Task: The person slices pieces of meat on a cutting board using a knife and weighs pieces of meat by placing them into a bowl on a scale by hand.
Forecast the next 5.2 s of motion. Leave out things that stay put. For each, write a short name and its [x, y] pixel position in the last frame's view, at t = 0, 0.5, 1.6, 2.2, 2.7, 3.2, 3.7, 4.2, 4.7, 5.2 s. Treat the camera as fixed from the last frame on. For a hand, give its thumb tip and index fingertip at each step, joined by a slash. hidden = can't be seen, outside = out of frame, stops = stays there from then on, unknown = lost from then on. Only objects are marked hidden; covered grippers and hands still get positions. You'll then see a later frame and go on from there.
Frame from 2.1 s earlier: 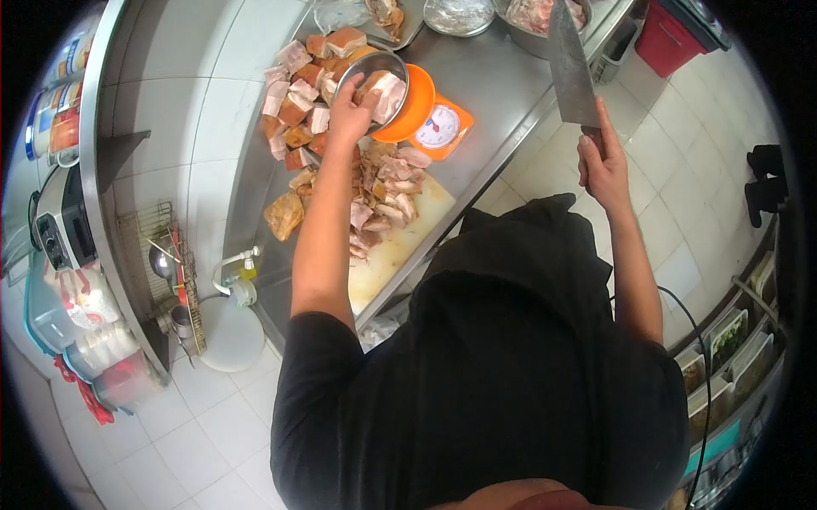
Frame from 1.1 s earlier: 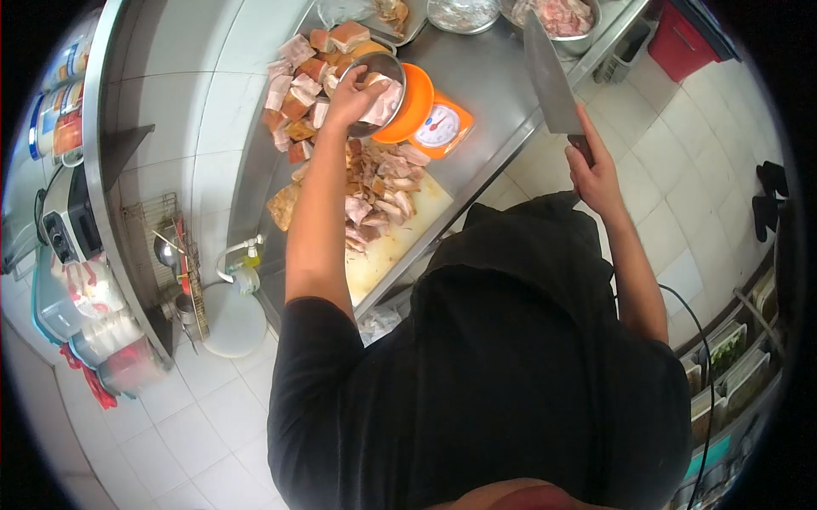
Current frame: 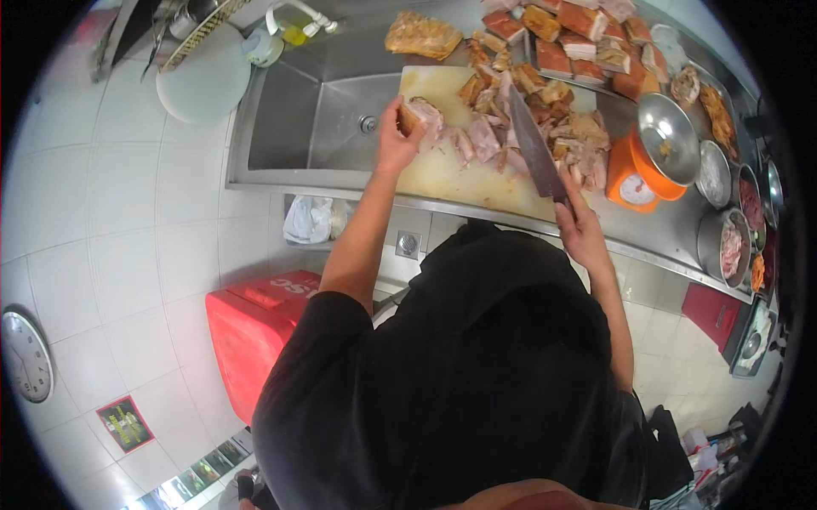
large kitchen knife: [536, 150] [448, 135] [439, 146] [432, 143] [438, 147] [444, 152] [448, 145] [477, 108] [602, 144] [745, 267]
small chunk of pork belly: [421, 122] [425, 148] [435, 161] [437, 162] [439, 163] [439, 165] [439, 166] [421, 162] [428, 140] [643, 116]
left hand: [425, 127]/[402, 100] [426, 172]/[415, 137] [447, 185]/[431, 151] [448, 185]/[434, 153] [449, 184]/[436, 153] [448, 185]/[436, 154] [449, 189]/[435, 153] [414, 161]/[409, 137] [412, 135]/[426, 110] [654, 122]/[653, 68]
right hand: [557, 209]/[561, 172] [470, 183]/[470, 151] [472, 185]/[458, 149] [462, 171]/[447, 142] [467, 180]/[452, 149] [471, 186]/[458, 155] [477, 188]/[466, 155] [490, 155]/[497, 119] [583, 209]/[617, 177] [716, 294]/[741, 288]

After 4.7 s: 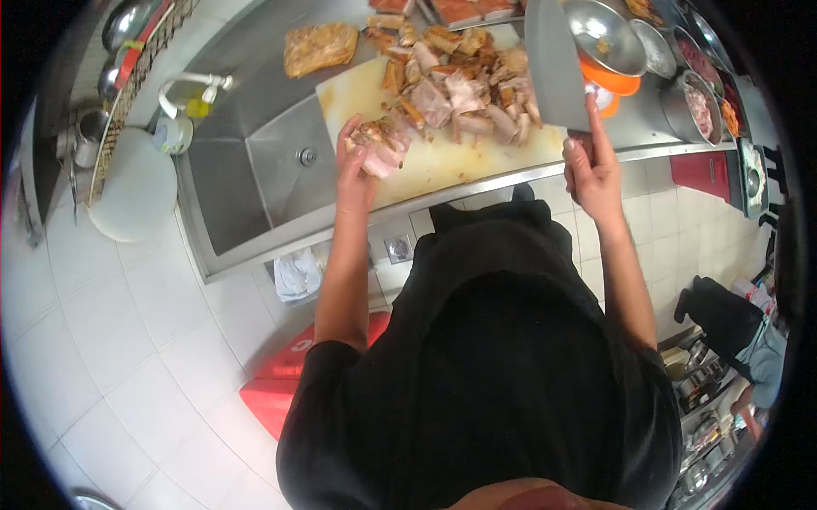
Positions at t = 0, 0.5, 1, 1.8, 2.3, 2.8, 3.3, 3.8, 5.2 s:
large kitchen knife: [557, 70] [730, 126] [728, 160] [710, 137] [697, 122] [582, 62] [417, 138] [392, 162] [379, 138]
small chunk of pork belly: [379, 147] [581, 26] [610, 46] [612, 45] [626, 40] [442, 103] [369, 173] [366, 172] [369, 153]
left hand: [361, 149]/[361, 117] [595, 27]/outside [622, 55]/[615, 17] [621, 58]/[614, 12] [638, 46]/outside [461, 122]/[416, 63] [387, 185]/[348, 160] [376, 189]/[346, 168] [378, 164]/[341, 144]
right hand: [567, 143]/[585, 97] [716, 163]/[734, 146] [715, 192]/[729, 179] [701, 171]/[714, 152] [688, 168]/[700, 147] [609, 134]/[612, 93] [470, 180]/[449, 144] [436, 184]/[413, 159] [442, 171]/[412, 146]

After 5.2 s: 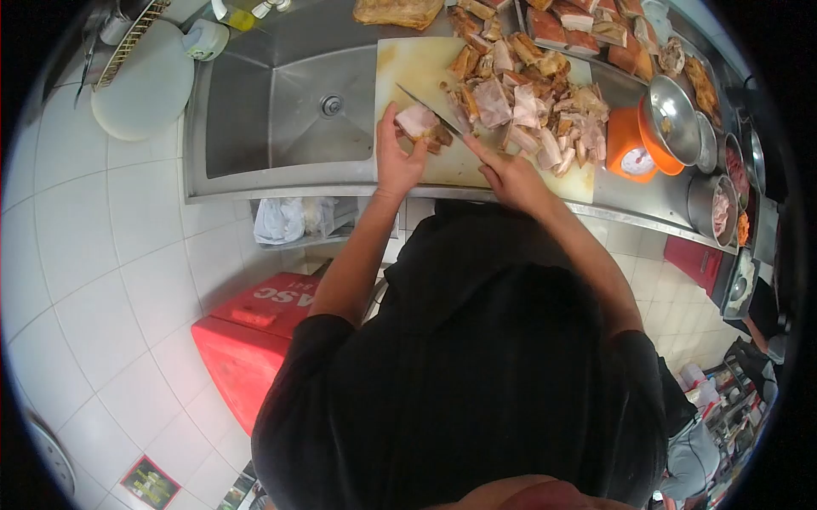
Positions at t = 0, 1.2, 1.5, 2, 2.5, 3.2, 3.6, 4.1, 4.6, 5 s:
large kitchen knife: [437, 116] [454, 123] [445, 124] [447, 122] [454, 129] [464, 135] [463, 138] [469, 144] [456, 135] [453, 133]
small chunk of pork belly: [420, 126] [449, 153] stops
left hand: [423, 141]/[395, 107] [458, 176]/[445, 139] [459, 174]/[445, 137] [452, 166]/[440, 137] [451, 162]/[442, 131] [455, 159]/[447, 136] [454, 157]/[446, 138] [455, 155]/[444, 136] [453, 159]/[444, 142] [454, 152]/[445, 130]
right hand: [484, 172]/[468, 137] [495, 187]/[484, 145] [492, 189]/[478, 147] [497, 190]/[475, 146] [499, 196]/[474, 150] [509, 198]/[487, 158] [497, 192]/[481, 152] [510, 206]/[489, 163] [497, 204]/[474, 159] [486, 178]/[468, 138]

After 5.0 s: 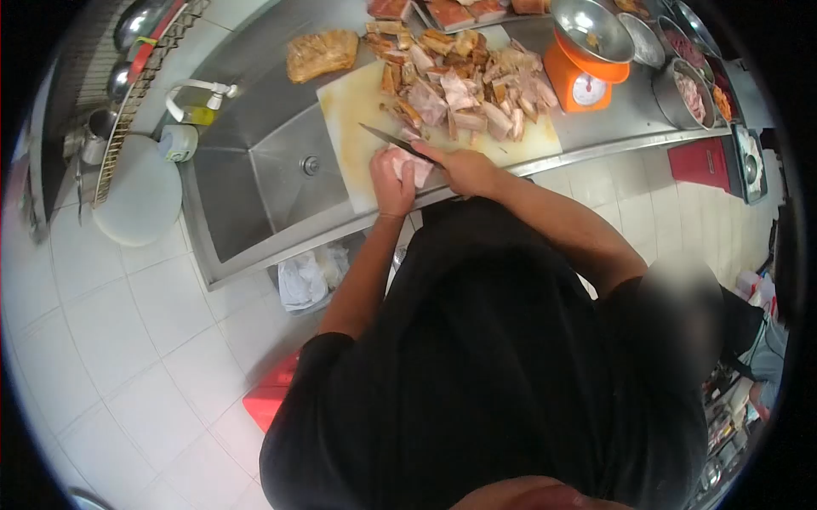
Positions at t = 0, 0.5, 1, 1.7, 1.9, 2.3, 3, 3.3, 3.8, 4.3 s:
large kitchen knife: [401, 144] [417, 138] [377, 139] [462, 78] [543, 49] [700, 86] [710, 133] [703, 123] [699, 106] [697, 93]
small chunk of pork belly: [407, 164] [406, 170] [402, 175] [380, 165] [396, 141] [526, 1] [601, 41] [602, 36] [604, 34] outside
left hand: [410, 160]/[394, 145] [424, 182]/[393, 152] [417, 188]/[386, 157] [356, 164]/[366, 147] [367, 138]/[384, 120] outside [612, 52]/[602, 11] [608, 52]/[602, 12] [611, 44]/[603, 7] outside
right hand: [448, 171]/[415, 142] [464, 168]/[434, 136] [425, 166]/[401, 138] [500, 131]/[492, 85] [564, 115]/[571, 68] [692, 124]/[709, 105] [701, 161]/[715, 147] [697, 151]/[710, 133] [692, 150]/[702, 130] [693, 136]/[706, 116]

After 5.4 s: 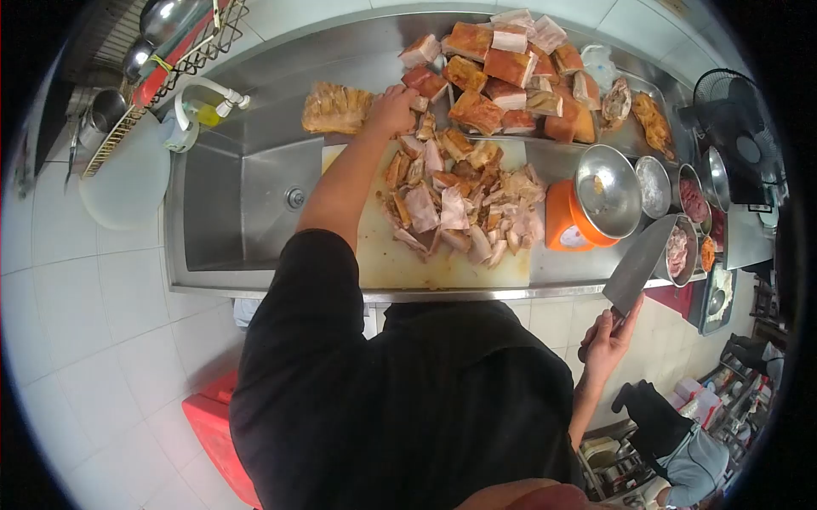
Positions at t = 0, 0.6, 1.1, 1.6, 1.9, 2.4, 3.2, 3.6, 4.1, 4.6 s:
large kitchen knife: [638, 268] [636, 226] [598, 190] [557, 207] [496, 188] [381, 136] [377, 244] [411, 238] [406, 270] [415, 260]
large slab of pork belly: [337, 110] [337, 110] [337, 110] [337, 110] [342, 113] [337, 122] [334, 174] [357, 197] [361, 199] [353, 211]
left hand: [409, 112]/[414, 93] [418, 140]/[428, 115] [382, 85]/[374, 64] [388, 74]/[377, 52] [331, 85]/[324, 86] [322, 103]/[312, 102] [333, 214]/[314, 187] [363, 242]/[341, 209] [358, 235]/[338, 198] [342, 232]/[319, 198]
right hand: [607, 314]/[640, 294] [603, 274]/[641, 256] [579, 253]/[612, 224] [542, 271]/[571, 240] [502, 252]/[518, 211] [393, 156]/[395, 129] [403, 271]/[397, 241] [434, 271]/[431, 238] [429, 304]/[421, 268] [444, 299]/[435, 264]

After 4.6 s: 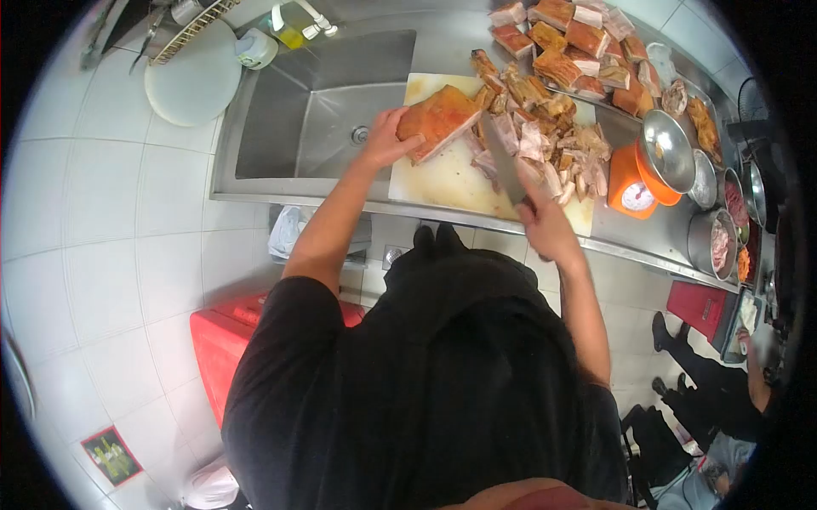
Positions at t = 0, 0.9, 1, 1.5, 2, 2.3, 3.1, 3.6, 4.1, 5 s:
large kitchen knife: [502, 161] [427, 127] [425, 130] [424, 133] [425, 132] [424, 133] [430, 130] [424, 129] [424, 133] [426, 157]
large slab of pork belly: [438, 122] [408, 146] stops
left hand: [422, 141]/[404, 108] [386, 138]/[382, 124] [385, 137]/[381, 124] [386, 135]/[380, 126] [383, 136]/[379, 128] [383, 136]/[380, 128] [382, 135]/[380, 128] [382, 135]/[380, 128] [382, 135]/[381, 128] [393, 138]/[381, 128]
right hand: [523, 207]/[520, 167] [443, 186]/[442, 151] [441, 190]/[441, 157] [439, 190]/[438, 159] [441, 190]/[439, 157] [441, 189]/[438, 158] [442, 187]/[443, 155] [439, 184]/[437, 151] [439, 187]/[437, 154] [443, 206]/[438, 170]

